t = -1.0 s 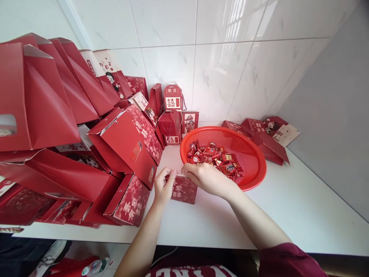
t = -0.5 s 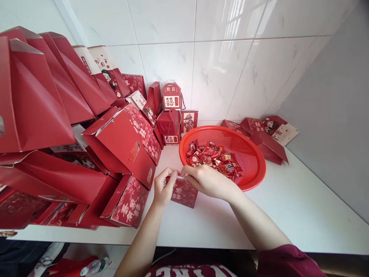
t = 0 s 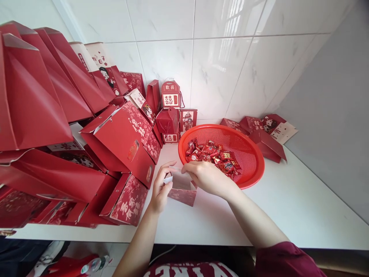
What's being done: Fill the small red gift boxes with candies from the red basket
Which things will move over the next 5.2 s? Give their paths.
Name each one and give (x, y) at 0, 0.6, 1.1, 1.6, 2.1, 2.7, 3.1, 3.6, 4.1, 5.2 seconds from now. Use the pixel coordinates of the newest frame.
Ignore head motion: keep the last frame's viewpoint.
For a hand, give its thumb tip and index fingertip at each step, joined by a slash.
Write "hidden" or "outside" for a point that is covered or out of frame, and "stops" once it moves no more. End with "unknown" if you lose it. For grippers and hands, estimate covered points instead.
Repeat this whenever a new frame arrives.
left hand: (172, 181)/(177, 173) (169, 178)/(177, 184) (166, 192)/(175, 178) (166, 185)/(177, 177) (167, 183)/(178, 175) (168, 184)/(177, 176) (169, 183)/(178, 177) (168, 184)/(178, 175) (168, 183)/(178, 178) (169, 186)/(178, 176)
right hand: (191, 171)/(184, 174) (190, 185)/(172, 174) (193, 192)/(172, 175) (203, 155)/(195, 146) (207, 170)/(201, 160) (249, 202)/(243, 203) (235, 170)/(231, 172) (201, 164)/(201, 158) (199, 161)/(202, 160) (185, 156)/(184, 156)

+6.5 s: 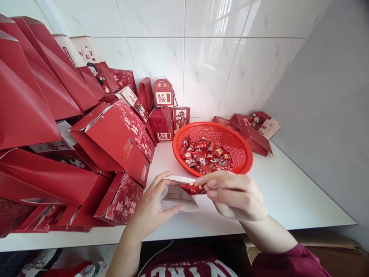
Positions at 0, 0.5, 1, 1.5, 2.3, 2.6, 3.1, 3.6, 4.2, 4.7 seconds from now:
small red floral gift box: (179, 196) (185, 185) (185, 184) stops
red wrapped candy: (193, 188) (187, 185) (183, 184) stops
left hand: (181, 205)/(177, 185) (174, 174)/(179, 178) (172, 176)/(180, 176) stops
right hand: (212, 194)/(207, 199) (201, 155)/(197, 153) (210, 160)/(210, 152) (211, 164)/(207, 154) (210, 162)/(208, 156) stops

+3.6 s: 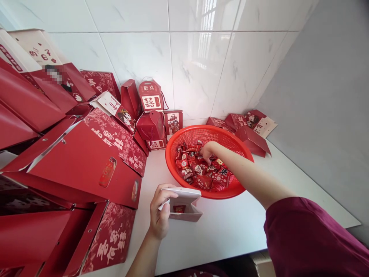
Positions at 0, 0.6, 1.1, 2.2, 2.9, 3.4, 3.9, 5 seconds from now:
small red floral gift box: (184, 205) (185, 205) (185, 206) (184, 207) (183, 209) (183, 213) (186, 212) (184, 210)
handful of red wrapped candies: hidden hidden hidden hidden (201, 160) (201, 190) (184, 207) (183, 210)
left hand: (167, 203)/(177, 198) (167, 204)/(176, 198) (167, 204)/(177, 198) (167, 204)/(176, 200) (166, 206)/(176, 201) (167, 219)/(177, 205) (170, 203)/(178, 197) (166, 208)/(176, 199)
right hand: (210, 169)/(208, 161) (211, 170)/(208, 162) (209, 170)/(207, 161) (209, 170)/(206, 161) (203, 165)/(192, 135) (211, 197)/(193, 178) (193, 197)/(184, 202) (217, 166)/(205, 156)

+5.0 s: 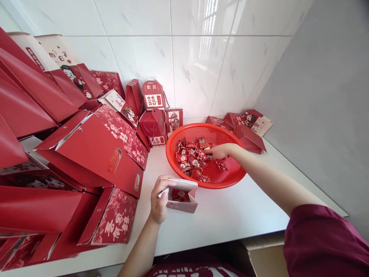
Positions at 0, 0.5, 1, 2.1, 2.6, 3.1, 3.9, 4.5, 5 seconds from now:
handful of red and white wrapped candies: hidden hidden (203, 163) (174, 188) (177, 195) hidden hidden hidden hidden
left hand: (165, 193)/(174, 187) (167, 192)/(175, 186) (166, 192)/(175, 186) (167, 200)/(174, 187) (167, 199)/(174, 188) (164, 194)/(154, 175) (172, 192)/(171, 190) (164, 190)/(166, 195) (165, 199)/(156, 182)
right hand: (214, 161)/(203, 152) (207, 168)/(196, 154) (192, 165)/(200, 163) (188, 186)/(195, 192) (189, 196)/(187, 183) (186, 191)/(180, 186) (187, 186)/(186, 188) (164, 179)/(168, 180) (184, 170)/(187, 177)

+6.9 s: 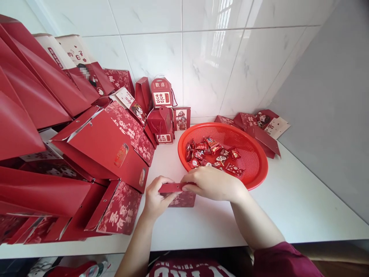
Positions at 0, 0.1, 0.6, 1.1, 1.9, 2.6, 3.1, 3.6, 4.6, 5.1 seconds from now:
small red floral gift box: (180, 195) (179, 196) (173, 188) (185, 104) (185, 122) (184, 121) (182, 117) (184, 115) (182, 119) (182, 119)
left hand: (179, 191)/(173, 184) (178, 195)/(174, 186) (164, 186)/(168, 185) (172, 94)/(169, 94) (181, 114)/(182, 112) (186, 116)/(183, 114) (183, 118)/(181, 111) (194, 123)/(192, 115) (182, 151)/(180, 136) (183, 152)/(180, 137)
right hand: (186, 186)/(188, 190) (187, 184)/(191, 190) (184, 179)/(184, 183) (243, 148)/(233, 149) (246, 136)/(240, 143) (229, 141)/(226, 150) (228, 143)/(225, 150) (227, 146)/(223, 152) (264, 144)/(259, 149) (270, 136)/(263, 141)

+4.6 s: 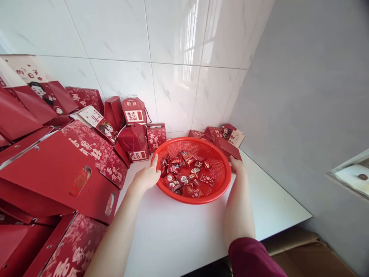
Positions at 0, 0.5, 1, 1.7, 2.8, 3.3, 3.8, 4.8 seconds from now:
red plastic candy basket: (192, 169) (192, 169) (197, 167) (211, 163) stops
plain red gift box with window: (228, 149) (228, 149) (242, 137) (165, 164) (145, 194) (152, 186) (153, 189) (151, 187)
left hand: (157, 170)/(156, 154) (158, 170)/(156, 155) (162, 167)/(160, 153) (137, 152)/(140, 154) (149, 168)/(153, 164) (152, 166)/(156, 173) (151, 167)/(155, 171) (150, 162)/(155, 162)
right hand: (230, 155)/(227, 160) (233, 148)/(229, 152) (246, 143)/(242, 148) (177, 166)/(185, 178) (156, 180)/(151, 184) (155, 171)/(159, 174) (158, 183)/(153, 172) (160, 173)/(150, 173)

